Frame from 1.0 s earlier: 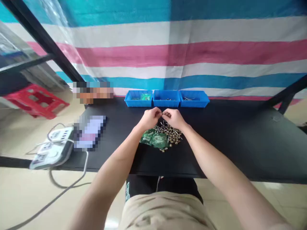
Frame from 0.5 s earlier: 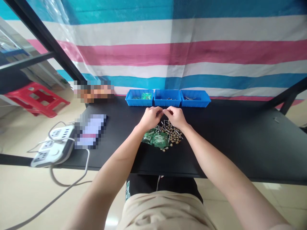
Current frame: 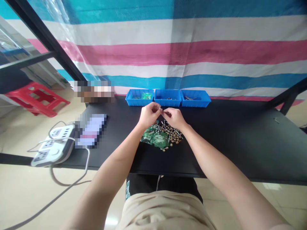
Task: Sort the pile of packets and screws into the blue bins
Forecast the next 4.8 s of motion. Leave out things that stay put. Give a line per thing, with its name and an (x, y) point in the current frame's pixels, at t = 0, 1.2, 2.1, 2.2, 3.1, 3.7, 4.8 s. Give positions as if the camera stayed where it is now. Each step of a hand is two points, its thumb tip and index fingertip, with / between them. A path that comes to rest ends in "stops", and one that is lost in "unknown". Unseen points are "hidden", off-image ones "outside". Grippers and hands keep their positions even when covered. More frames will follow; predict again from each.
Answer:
long silver screw: (162, 111) (179, 98) hidden hidden hidden hidden hidden
left hand: (161, 110)/(160, 109) (156, 102)/(158, 107) (159, 109)/(158, 112) (159, 111)/(159, 112) (157, 112)/(161, 112) (161, 111)/(163, 109) (159, 112)/(158, 104)
right hand: (162, 113)/(162, 116) (178, 101)/(177, 106) (175, 100)/(176, 108) (168, 108)/(169, 112) (159, 116)/(157, 118) (163, 109)/(162, 111) (162, 115)/(156, 107)

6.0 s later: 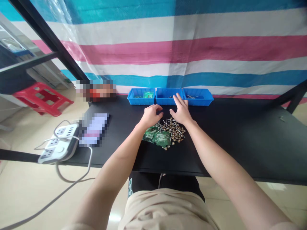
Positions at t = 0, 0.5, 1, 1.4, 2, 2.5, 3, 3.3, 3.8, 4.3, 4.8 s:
small metal screw: hidden hidden (165, 118) (165, 109) (166, 110) (163, 107) (161, 106) (161, 106) hidden hidden hidden
right hand: (171, 109)/(172, 96) (166, 119)/(167, 115) (166, 117)/(166, 117) (164, 112)/(165, 110) (165, 109)/(167, 106) (165, 110)/(163, 105) (164, 114)/(159, 106) (165, 115)/(160, 106) (169, 114)/(169, 94) (168, 112)/(171, 95) (169, 112)/(171, 96)

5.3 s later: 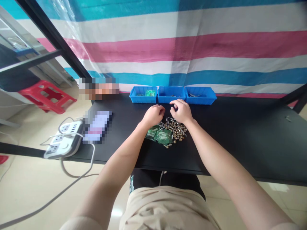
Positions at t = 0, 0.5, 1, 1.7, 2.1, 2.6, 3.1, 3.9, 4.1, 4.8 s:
small metal screw: hidden hidden hidden (170, 112) (173, 109) (170, 111) (169, 109) (165, 106) (165, 105) hidden
left hand: (163, 111)/(165, 112) (163, 112)/(166, 114) (164, 113)/(167, 114) (166, 113)/(170, 112) (172, 114)/(174, 111) (171, 113)/(169, 113) (170, 109)/(167, 110) (167, 108)/(164, 107) (167, 107)/(164, 106) (164, 109)/(163, 107)
right hand: (172, 108)/(169, 104) (168, 119)/(167, 119) (166, 117)/(167, 120) (170, 113)/(170, 111) (171, 113)/(172, 107) (170, 110)/(170, 111) (169, 108)/(170, 110) (169, 113)/(164, 106) (170, 112)/(164, 105) (170, 107)/(175, 93)

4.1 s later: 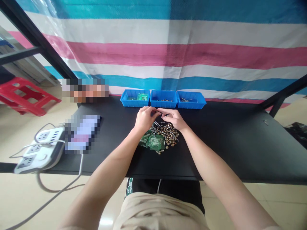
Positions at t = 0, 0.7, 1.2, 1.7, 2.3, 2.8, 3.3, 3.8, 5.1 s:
long silver screw: hidden hidden hidden hidden hidden (161, 120) (160, 116) (160, 115) (182, 99)
left hand: (159, 113)/(156, 112) (156, 114)/(156, 112) (156, 114)/(156, 113) (156, 116)/(157, 116) (156, 116)/(158, 118) (161, 121)/(161, 121) (159, 116)/(159, 117) (157, 113)/(158, 113) (158, 112)/(157, 111)
right hand: (162, 118)/(157, 110) (163, 112)/(168, 98) (165, 112)/(169, 99) (159, 123)/(159, 118) (161, 123)/(161, 124) (160, 122)/(162, 122) (160, 119)/(160, 118) (160, 117)/(162, 116) (181, 100)/(180, 103)

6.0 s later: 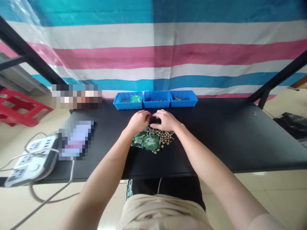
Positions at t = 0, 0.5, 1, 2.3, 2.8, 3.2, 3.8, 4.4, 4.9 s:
long silver screw: hidden hidden (152, 115) (151, 115) (168, 98) (175, 100) hidden hidden hidden
left hand: (149, 116)/(152, 117) (150, 118)/(153, 119) (151, 112)/(153, 114) (150, 109)/(146, 119) (148, 111)/(148, 113) (153, 118)/(151, 117) (153, 119)/(152, 118) (152, 122)/(153, 120) (151, 123)/(152, 121)
right hand: (151, 126)/(152, 119) (151, 127)/(151, 128) (150, 118)/(154, 123) (153, 117)/(154, 120) (168, 101)/(166, 105) (174, 98)/(169, 108) (159, 117)/(161, 121) (159, 124)/(160, 124) (159, 121)/(161, 125)

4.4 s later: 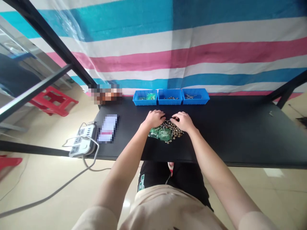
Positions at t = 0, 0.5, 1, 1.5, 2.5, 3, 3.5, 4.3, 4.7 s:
left hand: (165, 117)/(166, 115) (164, 118)/(165, 116) (164, 119)/(165, 117) (167, 116)/(168, 115) (165, 114)/(165, 111) (161, 111)/(160, 110) (161, 112)/(161, 111) (164, 120)/(165, 118) (165, 120)/(166, 120)
right hand: (171, 119)/(172, 118) (171, 116)/(173, 120) (170, 115)/(172, 118) (168, 116)/(167, 118) (167, 118)/(164, 109) (172, 107)/(172, 94) (173, 109)/(173, 99) (169, 119)/(169, 122) (169, 120)/(168, 122)

